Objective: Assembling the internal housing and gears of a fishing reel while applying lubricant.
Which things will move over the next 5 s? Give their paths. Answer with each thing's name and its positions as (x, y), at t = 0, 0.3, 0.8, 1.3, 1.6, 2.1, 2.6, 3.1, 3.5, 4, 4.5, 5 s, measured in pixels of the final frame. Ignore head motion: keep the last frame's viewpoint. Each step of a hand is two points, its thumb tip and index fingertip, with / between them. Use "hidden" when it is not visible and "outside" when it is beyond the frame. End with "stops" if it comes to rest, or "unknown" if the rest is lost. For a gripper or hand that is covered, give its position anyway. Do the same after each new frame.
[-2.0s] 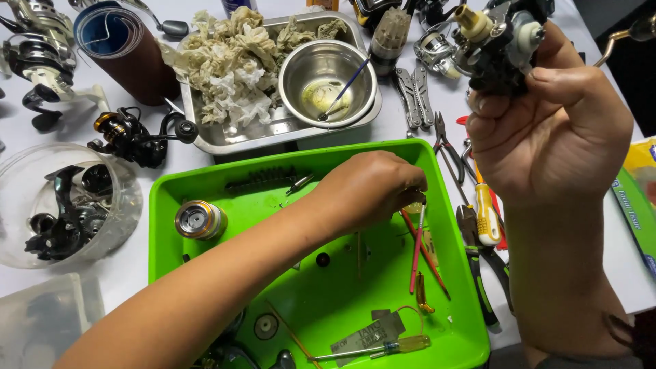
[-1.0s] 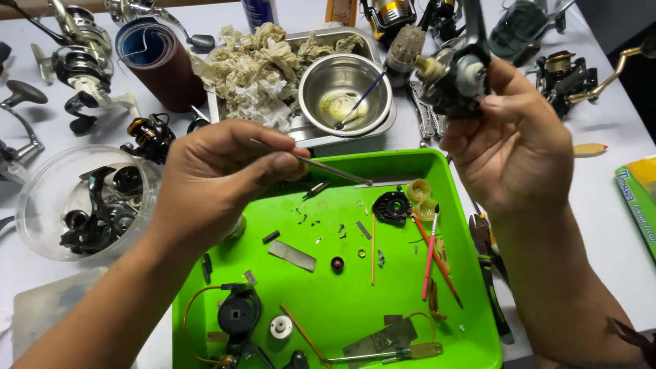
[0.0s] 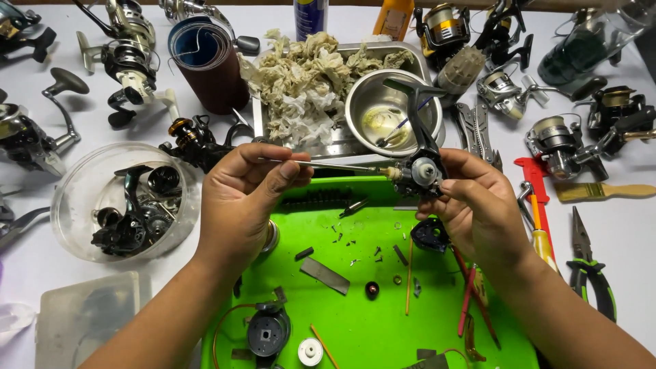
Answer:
black fishing reel body with white gear: (421, 170) (423, 171) (423, 173) (422, 177) (422, 178) (422, 178) (421, 179) (420, 180) (420, 180) (419, 181) stops
thin metal reel shaft: (323, 166) (328, 168) (331, 171) (339, 175) (342, 177) (341, 177) (343, 179) (340, 183) (340, 182) (341, 187) (342, 186) (343, 191)
left hand: (294, 170)/(289, 159) (296, 174)/(293, 160) (302, 177)/(297, 164) (306, 182)/(303, 168) (310, 184)/(307, 169) (310, 184)/(311, 168) (312, 185)/(315, 171) (304, 177)/(302, 199) (309, 183)/(312, 186) (309, 182)/(311, 202) (315, 187)/(313, 195) (319, 189)/(311, 206)
right hand: (447, 187)/(432, 158) (448, 188)/(433, 159) (447, 189)/(430, 161) (446, 192)/(430, 164) (446, 193)/(429, 163) (446, 193)/(429, 162) (446, 192)/(431, 163) (445, 193)/(427, 164) (444, 194)/(428, 164) (444, 195)/(425, 165) stops

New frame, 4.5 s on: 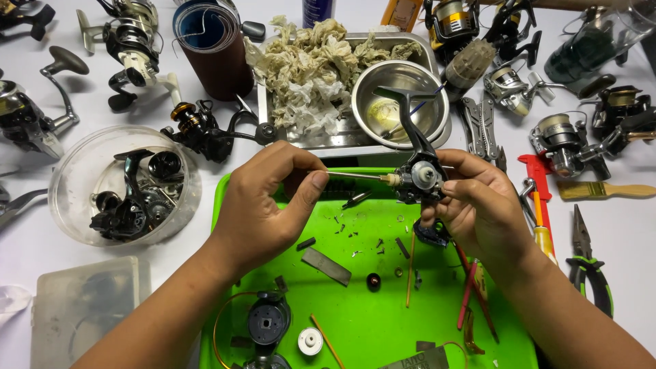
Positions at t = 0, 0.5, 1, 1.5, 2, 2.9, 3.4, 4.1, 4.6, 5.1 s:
black fishing reel body with white gear: (422, 174) (420, 175) (419, 176) (418, 177) (419, 174) (469, 144) (516, 133) (512, 136) (455, 145) (423, 167)
thin metal reel shaft: (350, 175) (350, 181) (351, 183) (353, 185) (355, 181) (391, 129) (426, 101) (419, 108) (378, 132) (355, 165)
thin wooden stick: (410, 269) (410, 269) (410, 269) (410, 269) (410, 269) (410, 269) (410, 269) (438, 308) (335, 212) (342, 236)
left hand: (323, 175)/(320, 183) (326, 177)/(317, 195) (330, 184)/(325, 190) (334, 186)/(326, 197) (340, 192)/(337, 185) (358, 228)/(395, 199) (406, 266)/(399, 267) (443, 275)/(426, 269) (345, 235)/(343, 218) (347, 230)/(345, 236)
right hand: (447, 187)/(430, 161) (448, 188)/(429, 162) (446, 188)/(428, 164) (446, 189)/(427, 164) (444, 187)/(425, 163) (499, 169)/(471, 133) (554, 161)/(521, 116) (547, 163)/(521, 122) (490, 168)/(472, 134) (452, 185)/(433, 157)

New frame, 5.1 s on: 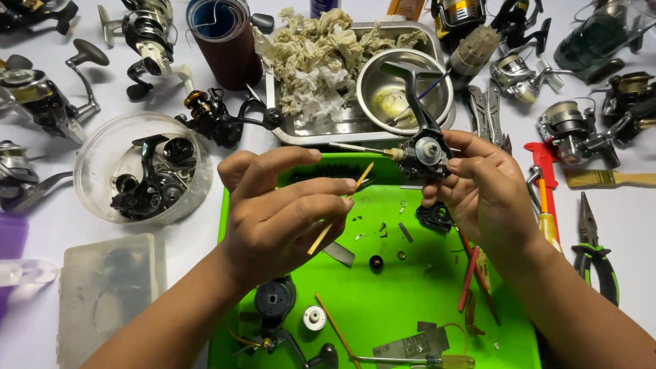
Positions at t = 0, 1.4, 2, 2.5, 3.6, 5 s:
black fishing reel body with white gear: (425, 151) (417, 162) (411, 170) (401, 181) (402, 185) (412, 165)
thin metal reel shaft: (359, 149) (348, 166) (354, 175) (339, 193) (337, 203) (347, 172)
thin wooden stick: (341, 208) (338, 205) (332, 189) (316, 151) (304, 142) (253, 116)
left hand: (347, 203)/(344, 209) (345, 194)/(341, 205) (341, 183)/(337, 188) (328, 163)/(316, 156) (315, 157)/(306, 141) (274, 136)/(215, 114)
right hand: (453, 168)/(435, 141) (444, 176)/(428, 149) (436, 182)/(424, 151) (425, 190)/(414, 160) (426, 194)/(410, 162) (440, 176)/(420, 151)

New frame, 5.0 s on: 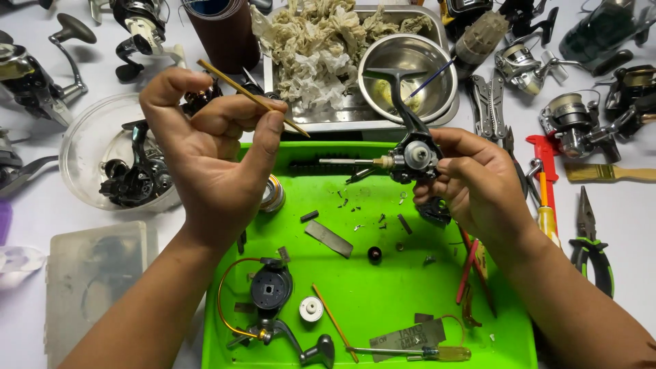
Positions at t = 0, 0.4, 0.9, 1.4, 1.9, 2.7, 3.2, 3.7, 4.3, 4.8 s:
black fishing reel body with white gear: (415, 155) (451, 122) (469, 112) (462, 116) (413, 152) (410, 156) (411, 156) stops
thin metal reel shaft: (348, 161) (388, 102) (409, 82) (399, 91) (347, 158) stops
thin wooden stick: (253, 97) (281, 120) (380, 199) (385, 321) (357, 288) stops
left hand: (275, 120)/(213, 94) (293, 126)/(292, 117) (374, 190)/(375, 181) (383, 289)/(363, 299) (330, 167)/(326, 137) (328, 169)/(323, 163) (325, 165)/(317, 168) (320, 163)/(311, 166) (328, 169)/(324, 165) (321, 163)/(311, 170)
right hand: (443, 167)/(424, 141) (477, 145)/(471, 116) (493, 139)/(488, 108) (487, 138)/(479, 107) (440, 166)/(423, 143) stops

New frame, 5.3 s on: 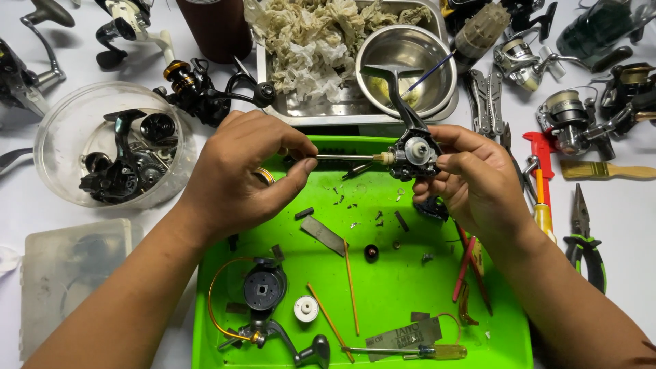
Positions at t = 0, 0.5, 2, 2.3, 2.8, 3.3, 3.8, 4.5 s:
left hand: (312, 161)/(307, 157) (312, 157)/(295, 170) (326, 165)/(310, 172) (331, 166)/(322, 168) (329, 168)/(320, 169) (328, 168)/(322, 163) (329, 173)/(323, 166) (318, 160)/(311, 162)

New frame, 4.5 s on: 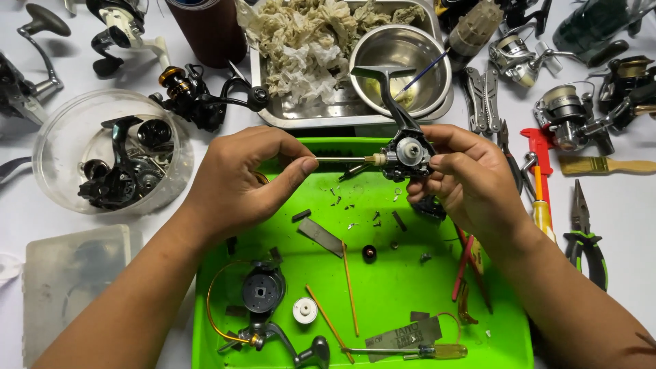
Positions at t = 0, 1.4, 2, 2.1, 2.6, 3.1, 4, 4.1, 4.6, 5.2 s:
black fishing reel body with white gear: (407, 151) (411, 148) (407, 151) (407, 152) (406, 153) (404, 155) (399, 157) stops
left hand: (312, 162)/(306, 164) (292, 152)/(283, 160) (310, 164)/(306, 158) (313, 165)/(307, 160) (320, 167)/(311, 170) (323, 168)/(314, 170) (322, 171)/(316, 167) (322, 170)/(318, 166) (325, 175)/(320, 171) (316, 167)/(312, 166)
right hand: (437, 164)/(416, 140) (439, 160)/(421, 136) (437, 164)/(416, 139) (436, 164)/(416, 139) (435, 165)/(416, 140) (431, 166)/(412, 139) (427, 168)/(409, 139) (427, 168)/(410, 139) (426, 167)/(408, 139) (420, 171)/(407, 140)

